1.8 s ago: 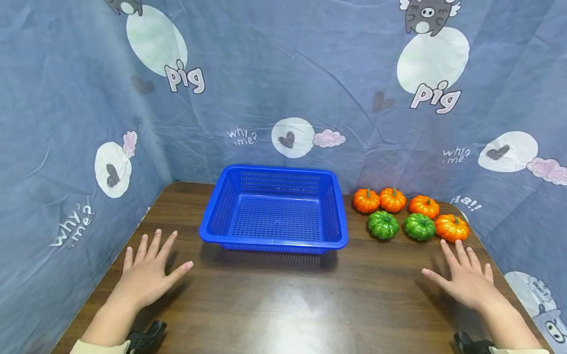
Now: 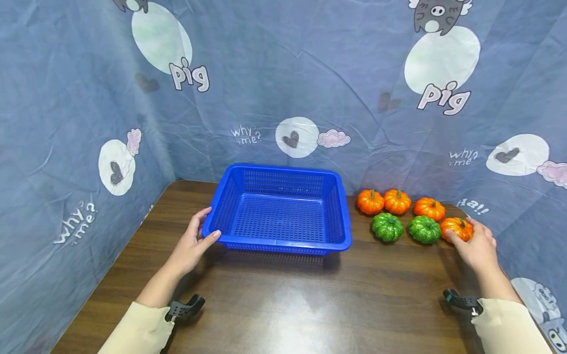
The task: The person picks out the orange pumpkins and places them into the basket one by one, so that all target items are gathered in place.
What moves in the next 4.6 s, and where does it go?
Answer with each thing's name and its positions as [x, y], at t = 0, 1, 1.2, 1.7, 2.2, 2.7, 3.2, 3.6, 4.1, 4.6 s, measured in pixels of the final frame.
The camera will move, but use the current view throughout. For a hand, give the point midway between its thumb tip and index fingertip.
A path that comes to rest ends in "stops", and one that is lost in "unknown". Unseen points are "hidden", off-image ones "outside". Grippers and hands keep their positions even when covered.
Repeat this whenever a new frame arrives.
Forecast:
small orange pumpkin: [456, 230] [457, 231] [456, 231] [461, 231] [462, 224] [454, 220] [435, 215] [416, 210] [391, 202] [359, 197]
right hand: [449, 223] [451, 227] [450, 228] [457, 228] [459, 222] [450, 217] [431, 212] [412, 207] [386, 199] [354, 194]

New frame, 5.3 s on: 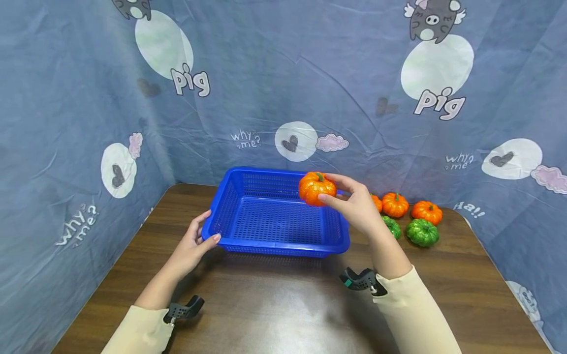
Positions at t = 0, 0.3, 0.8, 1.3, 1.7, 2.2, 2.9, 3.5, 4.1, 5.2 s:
small orange pumpkin: [317, 189] [296, 189] [269, 194] [254, 204] [251, 213] [251, 221] stops
right hand: [313, 186] [290, 185] [262, 191] [246, 200] [242, 208] [244, 214] [247, 218] [247, 216] [254, 211] [295, 210]

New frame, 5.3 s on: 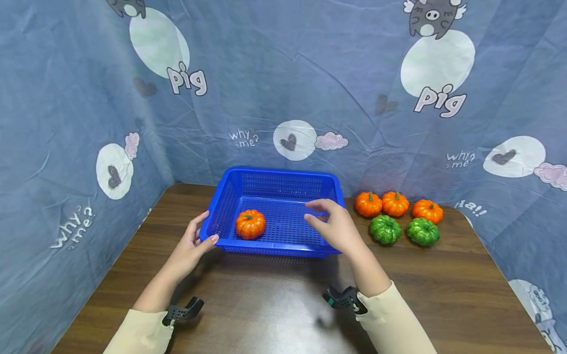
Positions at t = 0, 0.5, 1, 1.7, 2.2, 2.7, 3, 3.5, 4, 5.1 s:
right hand: [297, 210] [321, 207] [347, 202] [395, 202] [422, 204] [433, 204] [433, 204] [431, 206] [428, 208] [426, 210]

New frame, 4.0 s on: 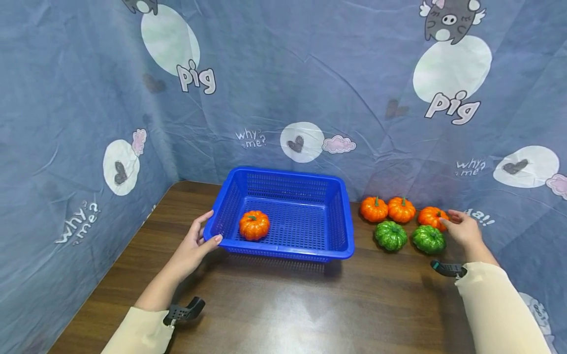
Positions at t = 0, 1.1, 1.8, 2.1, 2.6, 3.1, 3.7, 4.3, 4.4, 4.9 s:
small orange pumpkin: [433, 218] [433, 219] [444, 211] [443, 208] [444, 210] [440, 218] [426, 215] [400, 205] [395, 203] [369, 194]
right hand: [435, 215] [433, 217] [444, 208] [444, 204] [443, 207] [434, 211] [423, 210] [399, 197] [394, 195] [367, 187]

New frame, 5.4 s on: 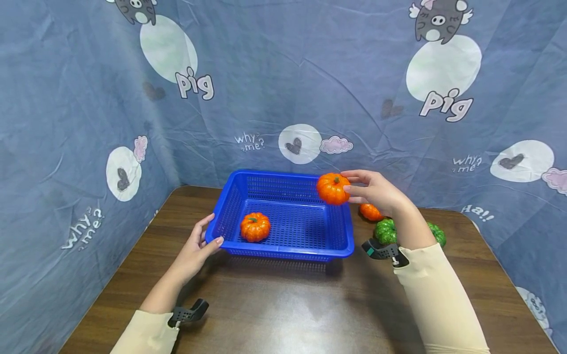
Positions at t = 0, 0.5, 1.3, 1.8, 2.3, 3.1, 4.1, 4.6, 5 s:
small orange pumpkin: [334, 189] [313, 192] [298, 197] [293, 200] [290, 205] [284, 209] stops
right hand: [334, 183] [312, 185] [295, 190] [290, 193] [286, 198] [280, 203] [281, 204] [285, 197] [290, 196]

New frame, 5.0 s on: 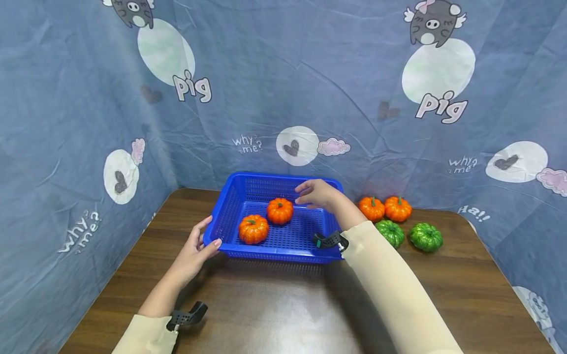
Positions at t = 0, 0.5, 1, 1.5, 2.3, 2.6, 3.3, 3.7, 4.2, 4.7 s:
right hand: [288, 197] [298, 197] [313, 199] [330, 202] [355, 206] [365, 208] [385, 209] [392, 206] [394, 203] [396, 204]

